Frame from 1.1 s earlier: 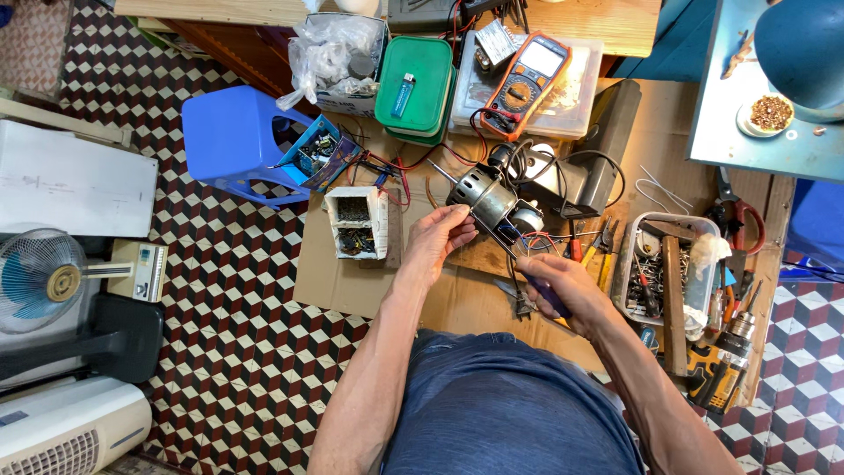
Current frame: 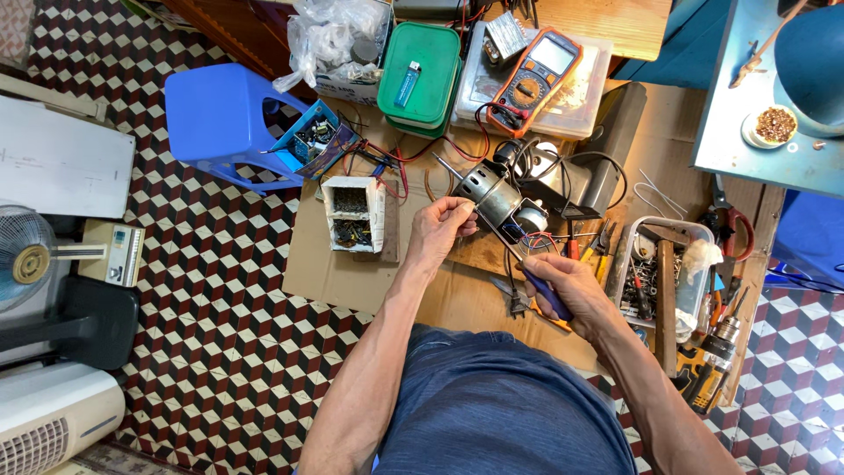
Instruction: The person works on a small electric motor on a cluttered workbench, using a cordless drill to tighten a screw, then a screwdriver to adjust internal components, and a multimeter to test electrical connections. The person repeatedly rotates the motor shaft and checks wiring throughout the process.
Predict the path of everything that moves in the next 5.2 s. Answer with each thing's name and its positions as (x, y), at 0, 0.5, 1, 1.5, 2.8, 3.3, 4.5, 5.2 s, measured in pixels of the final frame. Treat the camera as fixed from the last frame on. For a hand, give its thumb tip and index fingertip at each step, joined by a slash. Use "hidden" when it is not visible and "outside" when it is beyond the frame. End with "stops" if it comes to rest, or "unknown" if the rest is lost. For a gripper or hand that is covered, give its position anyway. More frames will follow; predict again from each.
blue-handled screwdriver: (525, 268) (527, 259) (536, 288) (538, 291) (513, 251) (513, 247) (515, 256) (504, 245)
orange-handled needle-nose pliers: (434, 189) (434, 189) (445, 207) (456, 225) (449, 239) (457, 241) (453, 229) (454, 232)
left hand: (468, 204)/(472, 205) (433, 253)/(427, 240) (450, 231)/(462, 219) (445, 240)/(456, 231) (433, 243)/(427, 247) (439, 245)/(432, 249) (427, 243)/(435, 225) (425, 247)/(433, 222)
right hand: (532, 260)/(524, 269) (529, 278)/(536, 261) (541, 309)/(548, 290) (538, 309)/(547, 289) (516, 270)/(521, 252) (515, 268)/(519, 251) (513, 249)/(503, 254) (511, 260)/(511, 259)

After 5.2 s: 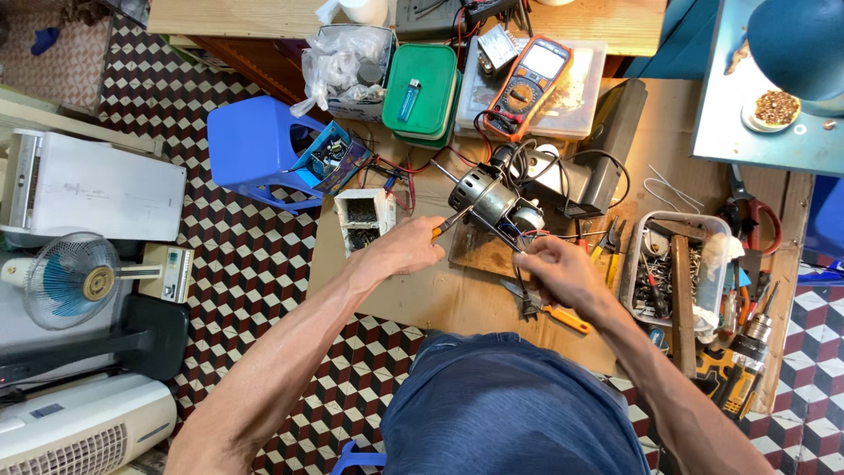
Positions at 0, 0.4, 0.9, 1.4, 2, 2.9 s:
blue-handled screwdriver: (514, 247) (514, 247) (512, 248) (509, 246) (548, 231) (534, 239)
orange-handled needle-nose pliers: (442, 228) (440, 230) (439, 235) (440, 232) (438, 209) (451, 205)
left hand: (434, 251)/(443, 228) (435, 254)/(444, 227) (432, 260)/(441, 234) (435, 254)/(446, 230) (441, 220)/(432, 219) (444, 214)/(430, 217)
right hand: (521, 261)/(523, 261) (518, 263)/(520, 249) (519, 261)/(520, 251) (522, 258)/(518, 254) (555, 249)/(555, 234) (540, 251)/(540, 236)

